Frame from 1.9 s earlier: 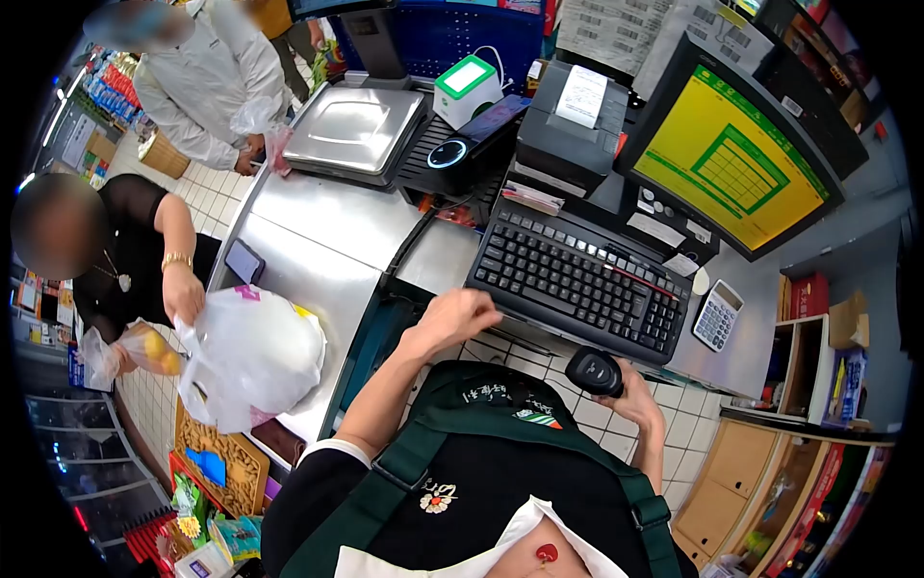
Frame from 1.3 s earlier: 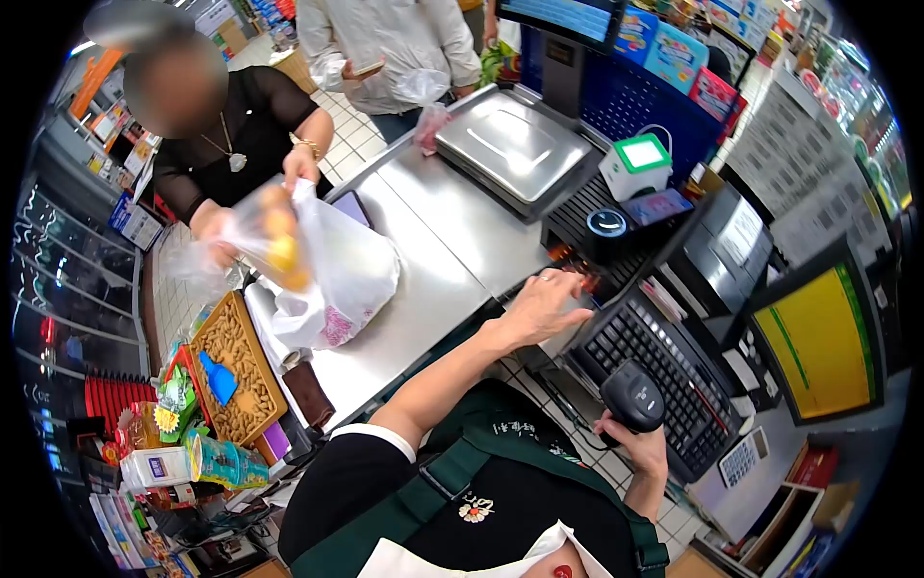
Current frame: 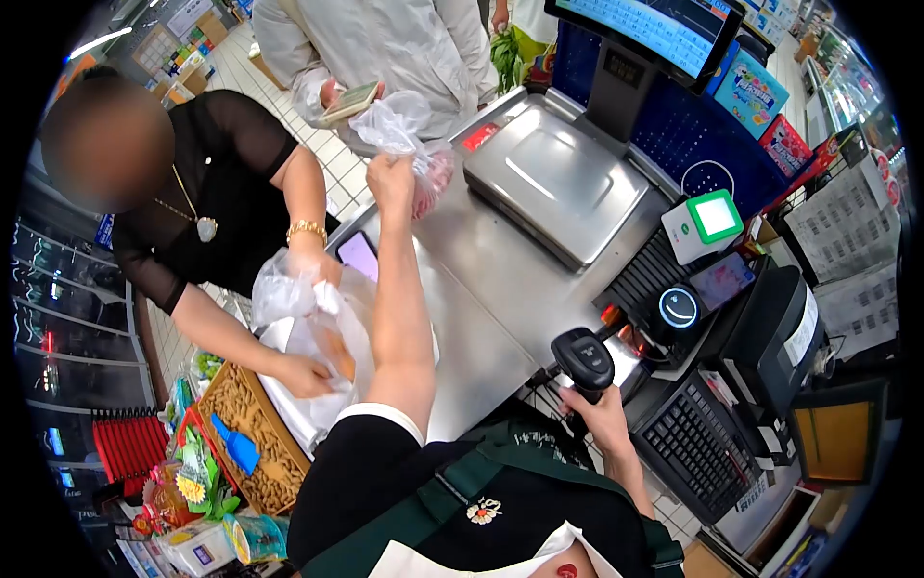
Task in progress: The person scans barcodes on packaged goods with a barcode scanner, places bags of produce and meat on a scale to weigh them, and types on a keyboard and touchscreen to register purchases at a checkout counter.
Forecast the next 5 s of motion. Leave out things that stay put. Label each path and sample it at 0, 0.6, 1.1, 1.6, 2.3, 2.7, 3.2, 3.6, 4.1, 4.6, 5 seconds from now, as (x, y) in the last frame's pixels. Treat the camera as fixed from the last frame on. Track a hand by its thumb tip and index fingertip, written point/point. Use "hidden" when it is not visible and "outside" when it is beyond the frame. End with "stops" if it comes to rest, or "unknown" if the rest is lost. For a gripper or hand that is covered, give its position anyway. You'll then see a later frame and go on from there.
black handheld barcode scanner: (585, 366) (583, 365) (553, 288) (567, 275) (587, 278) (616, 295) (602, 353) (587, 364) (569, 349) (563, 320) (531, 309)
clear plastic bag of red meat: (420, 163) (482, 287) (494, 300) (505, 309) (511, 313) (533, 313) (524, 254) (560, 145) (567, 146) (560, 152) (548, 154)
left hand: (408, 144)/(399, 157) (471, 259)/(474, 273) (494, 275)/(498, 287) (494, 272)/(493, 290) (514, 288)/(509, 306) (520, 279)/(516, 298) (517, 202)/(523, 227) (534, 121)/(547, 131) (553, 109)/(559, 127) (533, 127)/(537, 140) (509, 309)/(522, 241)
right hand: (562, 391)/(567, 397) (559, 385)/(563, 382) (518, 310)/(535, 289) (539, 290)/(553, 274) (558, 299)/(570, 287) (582, 308)/(595, 291) (576, 367)/(587, 373) (562, 380)/(573, 383) (546, 369)/(554, 374) (541, 348)/(553, 353) (521, 347)/(536, 340)

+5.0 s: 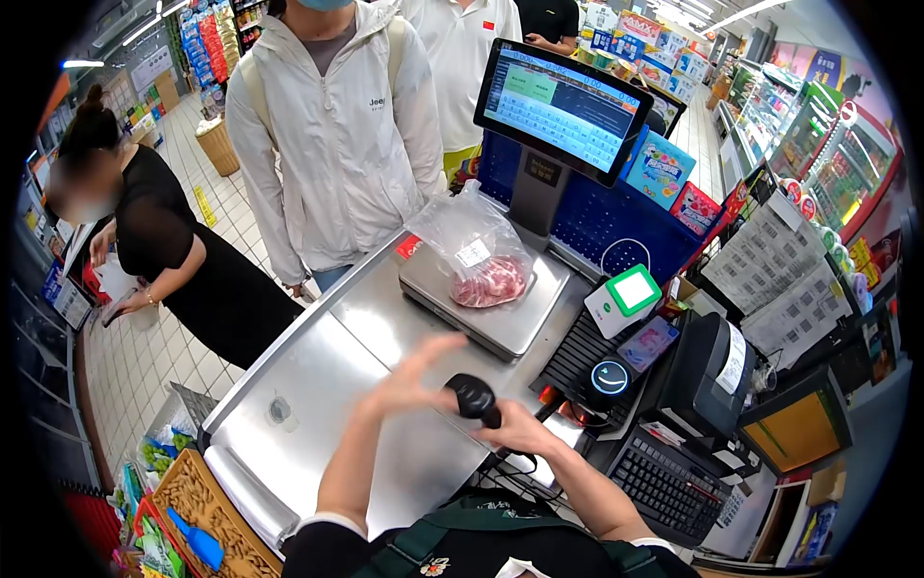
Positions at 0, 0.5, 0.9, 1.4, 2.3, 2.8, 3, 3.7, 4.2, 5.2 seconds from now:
black handheld barcode scanner: (475, 400) (421, 464) stops
clear plastic bag of red meat: (478, 260) (478, 260) (483, 263) (507, 269) (513, 275) (513, 275) (513, 274) (497, 270) (506, 268) (506, 268)
left hand: (457, 404)/(461, 343) (427, 474)/(403, 452) stops
right hand: (471, 435)/(483, 427) (499, 247)/(529, 225) (487, 240)/(491, 245) (532, 248)/(520, 251) (540, 260)/(527, 259) (540, 261)/(528, 259) (541, 261)/(528, 260) (513, 246)/(511, 249) (589, 185)/(594, 156) (599, 175)/(604, 145)

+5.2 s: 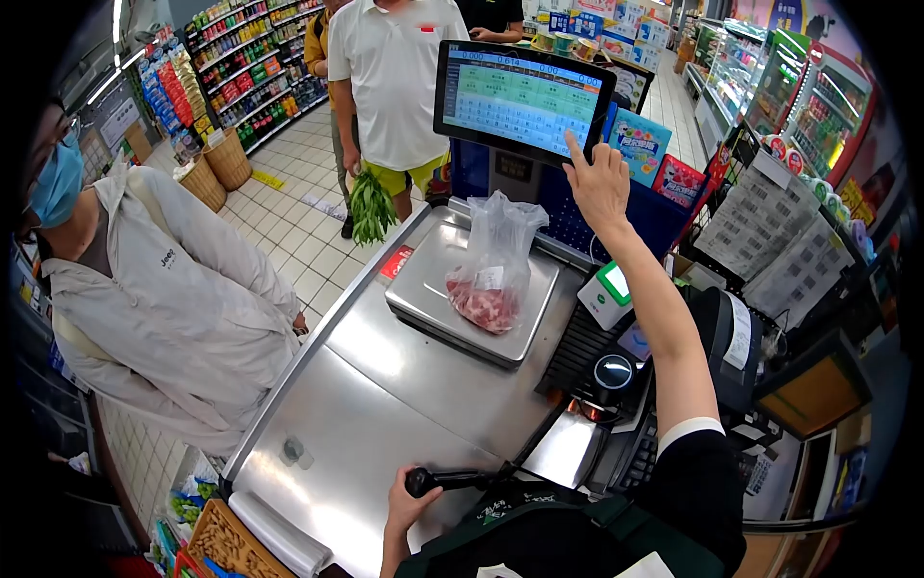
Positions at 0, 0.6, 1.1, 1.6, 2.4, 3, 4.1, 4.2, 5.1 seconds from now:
black handheld barcode scanner: (435, 480) (436, 481) (435, 480) (501, 469) (628, 547) (633, 545) stops
left hand: (443, 489)/(418, 469) (442, 489)/(416, 468) (442, 490)/(417, 469) (507, 483)/(494, 447) (619, 552)/(644, 533) stops
right hand: (571, 166)/(570, 134) (522, 165)/(522, 143) (446, 142)/(441, 108) (551, 458)/(549, 448) (759, 489)/(764, 485) (764, 476)/(768, 472) (739, 493)/(745, 487) (740, 492)/(750, 483) (751, 485)/(759, 475)

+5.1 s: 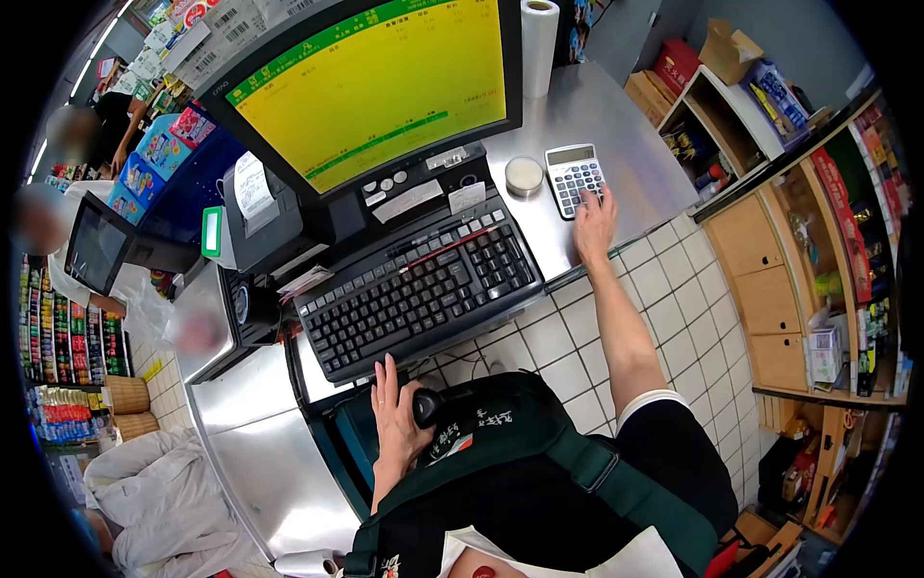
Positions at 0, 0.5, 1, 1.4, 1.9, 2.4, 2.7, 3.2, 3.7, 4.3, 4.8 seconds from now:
black handheld barcode scanner: (428, 406) (428, 406) (429, 406) (432, 406) (425, 405) (392, 413) (376, 398) (363, 347) (366, 393) (396, 430) (399, 425)
right hand: (581, 207)/(584, 188) (583, 229)/(581, 209) (604, 210)/(607, 193) (601, 245)/(604, 259) (478, 324)/(474, 300) (464, 318)/(465, 296) (524, 287)/(541, 259) (526, 293)/(548, 261) (514, 297)/(520, 271) (501, 296)/(499, 276) (501, 323)/(498, 301)

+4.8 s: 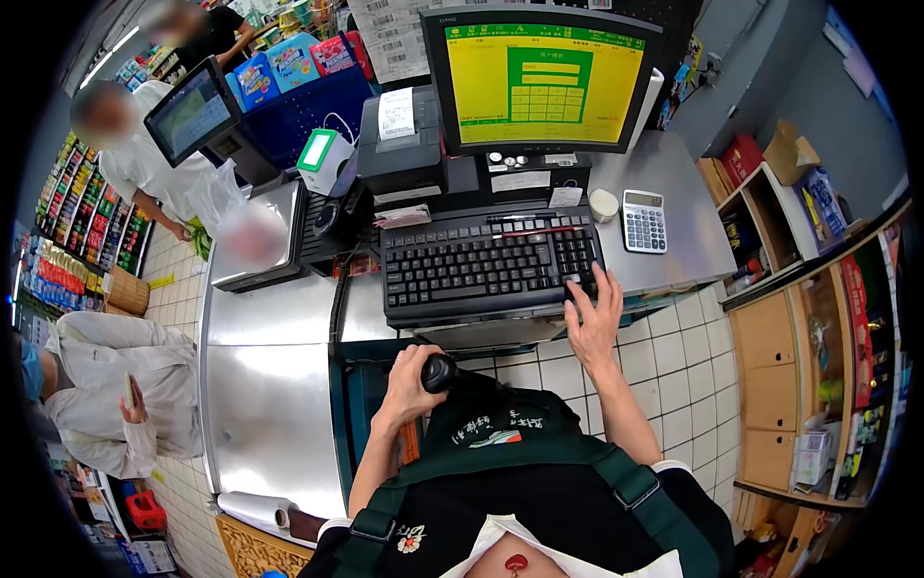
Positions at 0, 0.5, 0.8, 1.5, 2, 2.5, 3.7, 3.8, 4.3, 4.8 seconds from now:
black handheld barcode scanner: (443, 374) (451, 373) (455, 377) (460, 378) (464, 373) (472, 366) (469, 366) (469, 367) (472, 367) (450, 377)
left hand: (443, 390)/(440, 355) (448, 393)/(449, 357) (447, 394)/(448, 359) (456, 392)/(457, 358) (453, 387)/(458, 350) (457, 375)/(465, 345) (461, 381)/(464, 347) (456, 380)/(464, 347) (458, 379)/(465, 345) (443, 391)/(441, 356)
right hand: (568, 305)/(571, 285) (583, 287)/(586, 270) (577, 276)/(581, 262) (587, 296)/(595, 277) (570, 298)/(576, 281) (543, 312)/(545, 286) (575, 277)/(576, 262) (585, 275)/(587, 261) (596, 253)/(599, 238) (594, 300)/(603, 280)

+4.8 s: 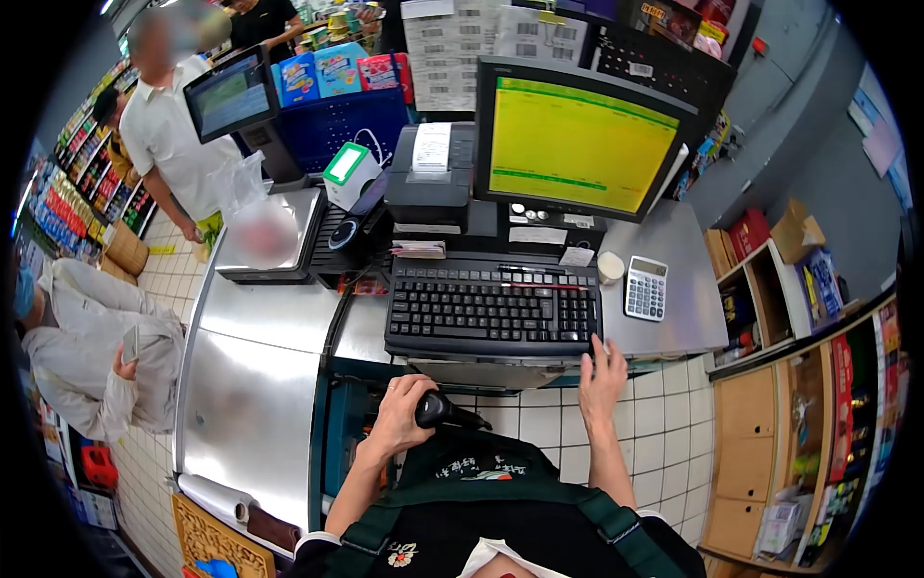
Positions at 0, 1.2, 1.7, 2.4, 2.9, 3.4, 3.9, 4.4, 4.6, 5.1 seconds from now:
black handheld barcode scanner: (439, 410) (347, 361) (364, 370) (374, 374) (389, 378) (381, 377) (482, 357) (622, 324) stops
green and white QR payment reader: (351, 173) (351, 173) (349, 171) (243, 295) (238, 299) (268, 250) (342, 180) stops
left hand: (430, 422)/(435, 389) (307, 258)/(292, 236) (360, 189)/(332, 176) (253, 314)/(240, 306) (251, 314)/(237, 307) (285, 268)/(263, 256) (350, 196)/(318, 190) (385, 362)/(386, 360) (424, 386)/(420, 367) (441, 383)/(427, 359)
right hand: (587, 359)/(599, 341) (354, 386)/(354, 364) (361, 398)/(369, 376) (377, 400)/(380, 373) (395, 407)/(395, 380) (386, 405)/(386, 374) (470, 387)/(480, 368) (604, 332)/(617, 326) (603, 333)/(617, 324) (606, 329)/(616, 318)

